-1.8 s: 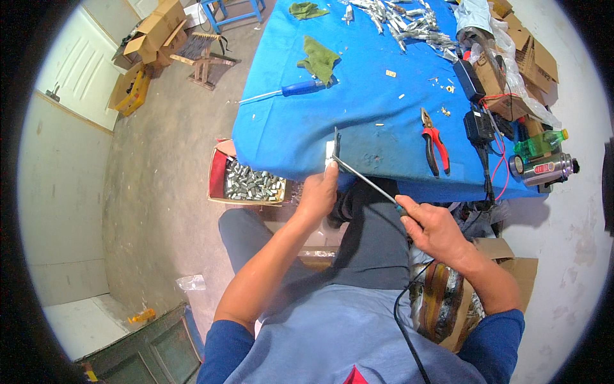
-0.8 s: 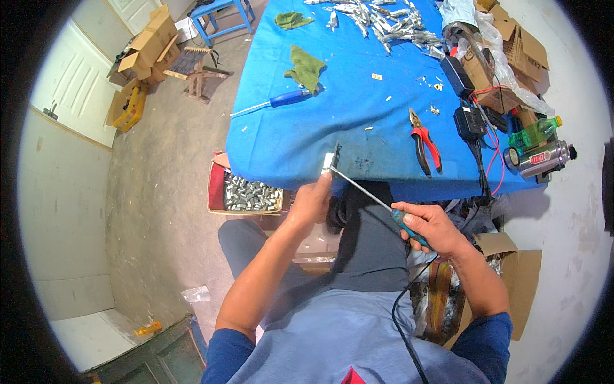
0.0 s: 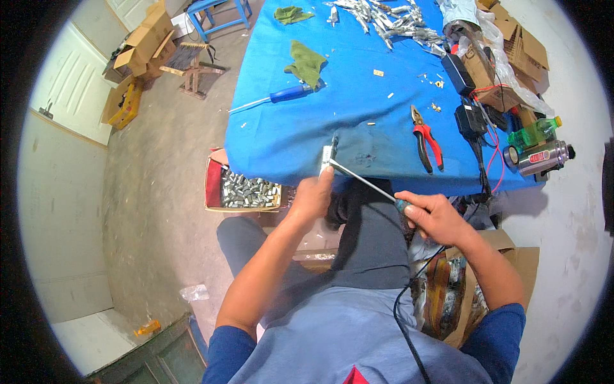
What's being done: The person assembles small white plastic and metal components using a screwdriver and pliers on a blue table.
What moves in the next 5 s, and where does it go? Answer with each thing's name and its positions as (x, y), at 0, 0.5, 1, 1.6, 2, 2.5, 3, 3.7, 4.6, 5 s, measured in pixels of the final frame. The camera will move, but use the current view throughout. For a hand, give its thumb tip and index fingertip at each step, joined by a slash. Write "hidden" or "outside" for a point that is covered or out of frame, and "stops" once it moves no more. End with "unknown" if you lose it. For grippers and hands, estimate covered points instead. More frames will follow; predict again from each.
left hand: (328, 167)/(328, 196) (327, 169)/(324, 196) (328, 166)/(320, 194) (328, 166)/(322, 195) (325, 167)/(314, 193) (328, 168)/(323, 199) (326, 168)/(317, 195) (324, 167)/(318, 195) (325, 163)/(316, 192) (323, 164)/(323, 193)
right hand: (406, 212)/(397, 196) (407, 213)/(396, 197) (393, 221)/(392, 201) (402, 203)/(401, 194) (397, 210)/(398, 191) (408, 208)/(400, 190) (402, 199)/(389, 201) (401, 218)/(388, 208) (400, 201)/(387, 199) (391, 212)/(392, 190)

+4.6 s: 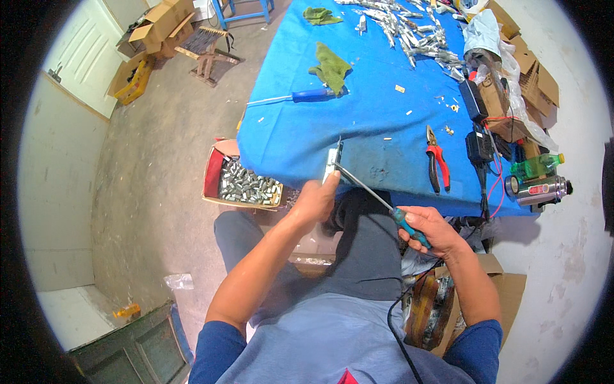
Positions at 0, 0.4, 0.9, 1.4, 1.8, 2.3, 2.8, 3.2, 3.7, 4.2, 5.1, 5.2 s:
right hand: (407, 216)/(394, 213) (397, 226)/(401, 205) (400, 221)/(387, 218) (405, 226)/(393, 224) (404, 225)/(393, 221) (400, 222)/(404, 204) (407, 227)/(397, 229) (404, 221)/(393, 220) (410, 223)/(398, 221) (406, 220)/(395, 218) (400, 217)/(399, 214) (401, 212)/(393, 215)

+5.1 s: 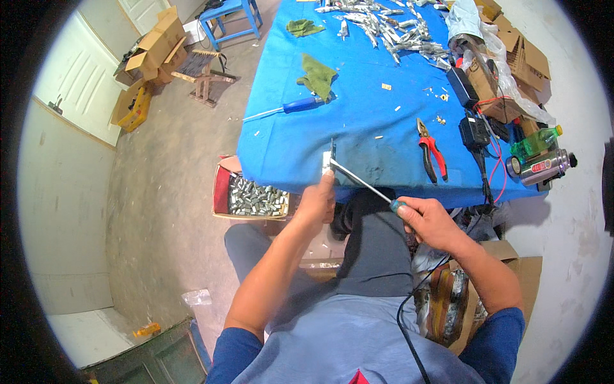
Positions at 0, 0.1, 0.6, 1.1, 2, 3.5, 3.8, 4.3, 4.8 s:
right hand: (398, 211)/(398, 208) (399, 206)/(392, 211) (402, 210)/(393, 212) (402, 211)/(393, 213) (400, 218)/(396, 194) (397, 215)/(391, 200) (397, 215)/(395, 191) (394, 205)/(387, 197) (400, 215)/(388, 195)

